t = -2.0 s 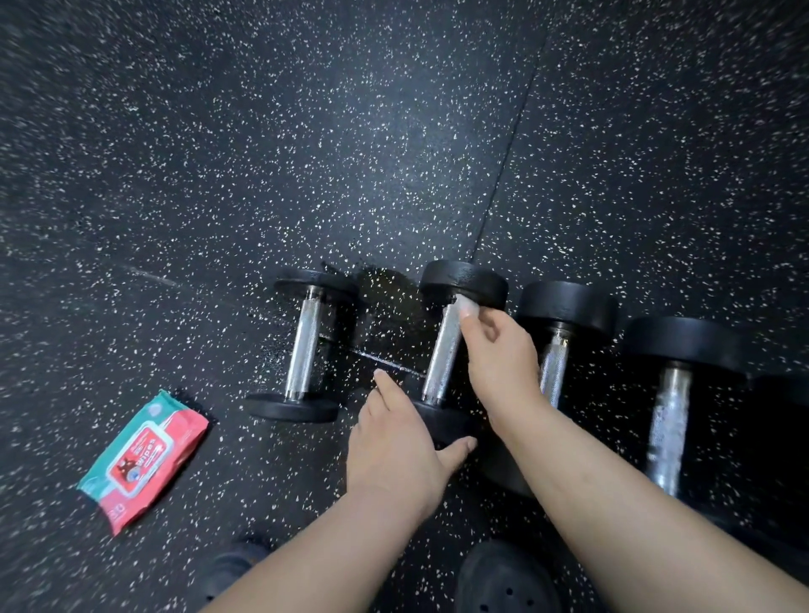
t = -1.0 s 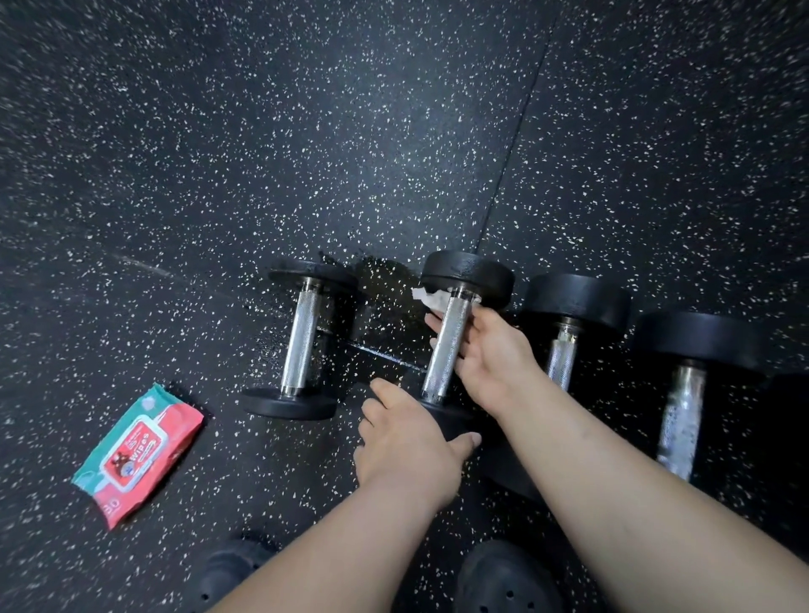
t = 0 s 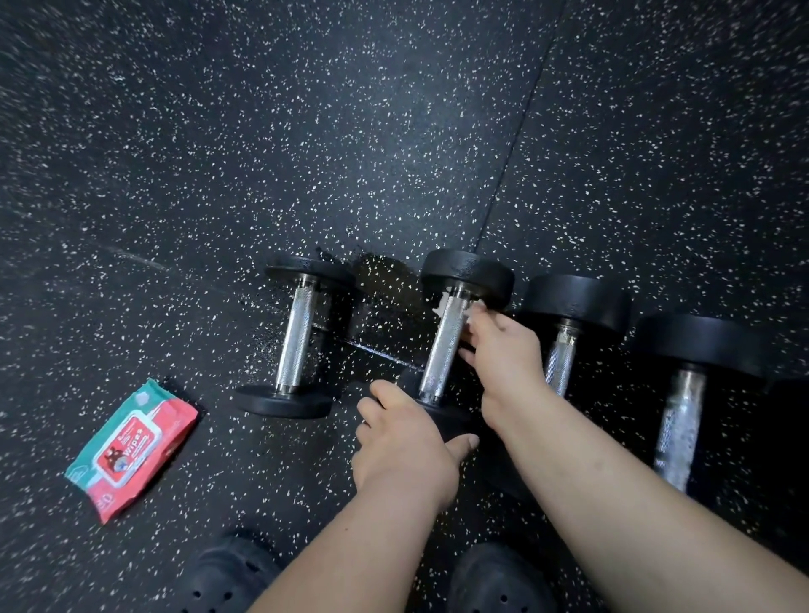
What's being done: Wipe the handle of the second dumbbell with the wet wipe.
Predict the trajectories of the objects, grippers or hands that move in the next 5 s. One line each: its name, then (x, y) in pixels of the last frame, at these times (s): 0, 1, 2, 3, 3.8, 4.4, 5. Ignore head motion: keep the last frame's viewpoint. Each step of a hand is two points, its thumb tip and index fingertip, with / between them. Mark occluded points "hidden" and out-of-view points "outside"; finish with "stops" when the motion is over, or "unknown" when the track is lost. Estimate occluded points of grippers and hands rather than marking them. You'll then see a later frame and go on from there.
white wet wipe: (458, 307) (460, 314) (447, 310) (461, 317) (465, 311) (438, 319) (435, 315)
right hand: (473, 305)/(459, 310) (477, 327)/(471, 320) (456, 325)/(452, 321) (465, 321)/(460, 304) (467, 313)/(465, 306) (458, 339)/(461, 322) (462, 336)/(463, 312)

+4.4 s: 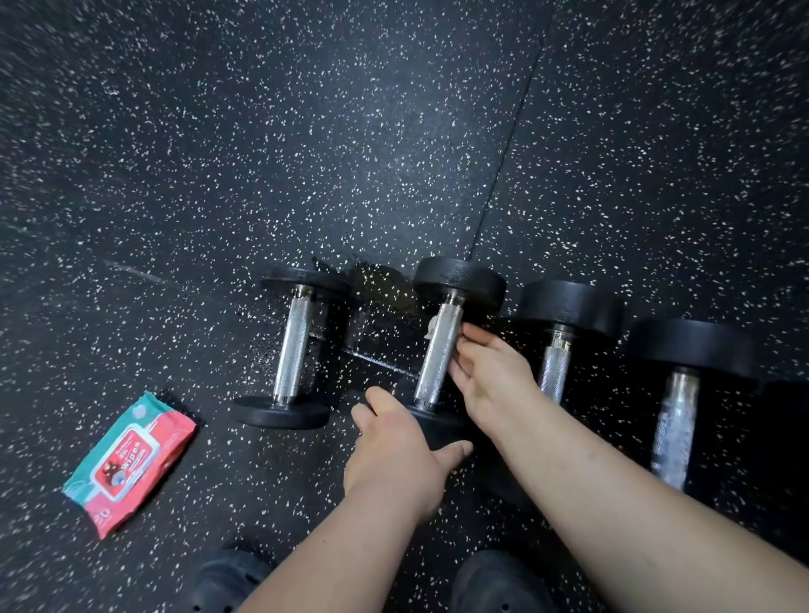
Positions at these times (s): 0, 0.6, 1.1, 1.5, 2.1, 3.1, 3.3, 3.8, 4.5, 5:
white wet wipe: (434, 326) (431, 323) (426, 330) (425, 336) (442, 326) (430, 319) (433, 320) (441, 324) (452, 330) (426, 342)
right hand: (455, 346)/(457, 329) (458, 343)/(459, 319) (452, 350)/(448, 324) (454, 347)/(451, 329) (448, 333)/(445, 324) (453, 359)/(448, 352) (434, 343)/(425, 341) (444, 350)/(434, 351) (452, 334)/(454, 340) (451, 350)/(440, 331)

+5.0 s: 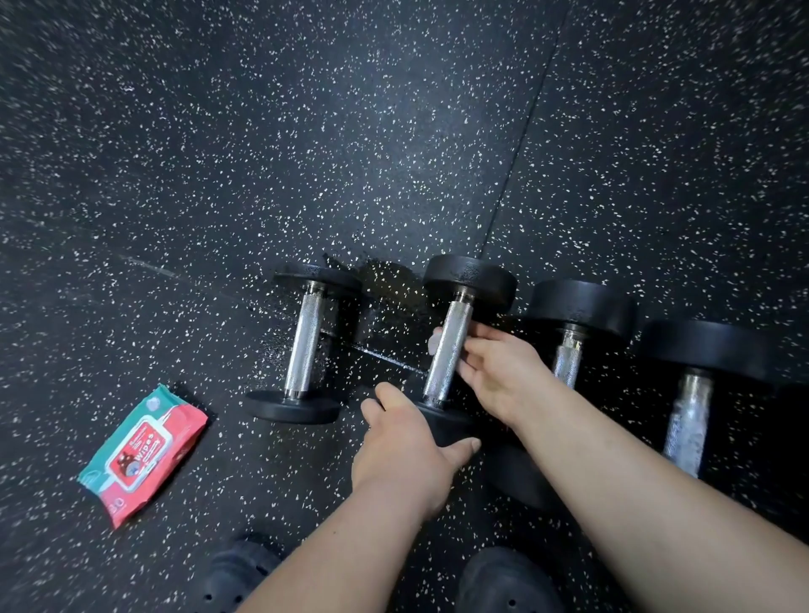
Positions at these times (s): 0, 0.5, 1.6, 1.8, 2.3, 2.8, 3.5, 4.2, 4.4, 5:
white wet wipe: (436, 340) (436, 333) (448, 336) (455, 339) (460, 339) (469, 345) (463, 342) (463, 349) (458, 325) (434, 344)
right hand: (461, 348)/(450, 329) (475, 315)/(434, 331) (482, 326)/(449, 334) (480, 332)/(457, 340) (469, 342)/(453, 338) (481, 341)/(471, 332) (468, 343)/(465, 336) (461, 349)/(462, 342) (462, 330)/(458, 324) (440, 345)/(440, 340)

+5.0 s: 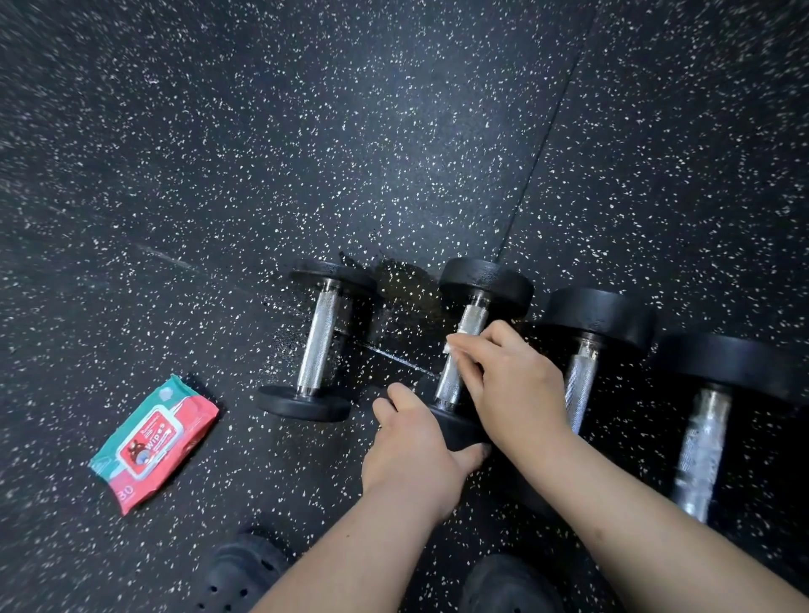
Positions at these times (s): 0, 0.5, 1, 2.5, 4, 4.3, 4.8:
white wet wipe: (449, 348) (447, 342) (445, 337) (477, 346) (436, 349) (432, 349) (463, 365)
left hand: (490, 445)/(411, 401) (493, 445)/(406, 391) (487, 444)/(405, 396) (487, 443)/(405, 398) (475, 440)/(398, 396) (472, 441)/(394, 393) (468, 441)/(395, 390)
right hand: (456, 349)/(455, 343) (472, 372)/(464, 352) (459, 335)/(467, 338) (481, 349)/(484, 345) (458, 368)/(446, 347) (456, 369)/(446, 353) (465, 365)/(462, 359)

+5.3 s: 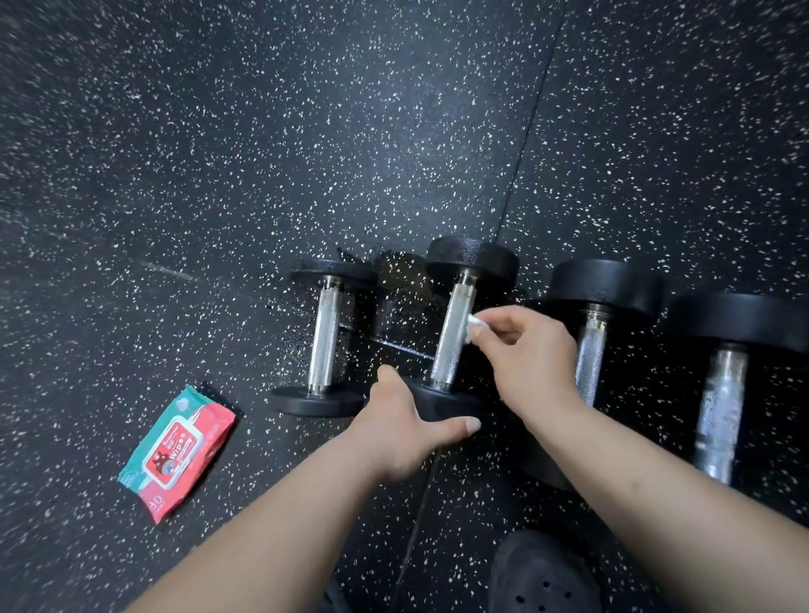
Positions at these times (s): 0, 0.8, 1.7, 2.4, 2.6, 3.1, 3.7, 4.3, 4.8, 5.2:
white wet wipe: (474, 326) (459, 339) (462, 356) (468, 334) (459, 337) (453, 336) (445, 353) (441, 362) (445, 366) (452, 363)
left hand: (481, 425)/(406, 386) (481, 424)/(406, 382) (486, 426)/(411, 391) (506, 427)/(428, 395) (509, 424)/(409, 380) (514, 428)/(424, 394) (513, 428)/(425, 395) stops
right hand: (475, 323)/(475, 324) (465, 344)/(462, 337) (469, 364)/(459, 357) (470, 343)/(466, 332) (480, 351)/(465, 338) (463, 334)/(472, 340) (475, 345)/(472, 356) (447, 352)/(454, 359) (450, 365)/(450, 365) (467, 374)/(464, 368)

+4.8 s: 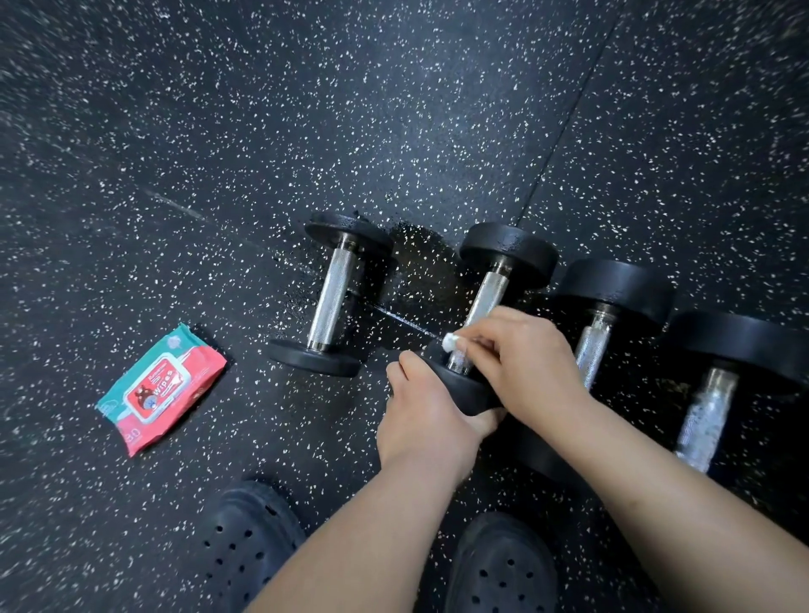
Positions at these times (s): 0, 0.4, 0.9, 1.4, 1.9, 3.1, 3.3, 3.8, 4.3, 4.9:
white wet wipe: (450, 343) (456, 341) (464, 337) (477, 332) (475, 350) (450, 362) (473, 371) (473, 370) (463, 369) hidden
right hand: (455, 342)/(455, 342) (470, 354)/(468, 347) (479, 349)/(476, 344) (486, 345)/(488, 342) (466, 361)/(475, 349) (474, 374)/(459, 350) (482, 380)/(474, 352) (487, 382)/(485, 360) (466, 374)/(457, 367) (441, 355)/(438, 353)

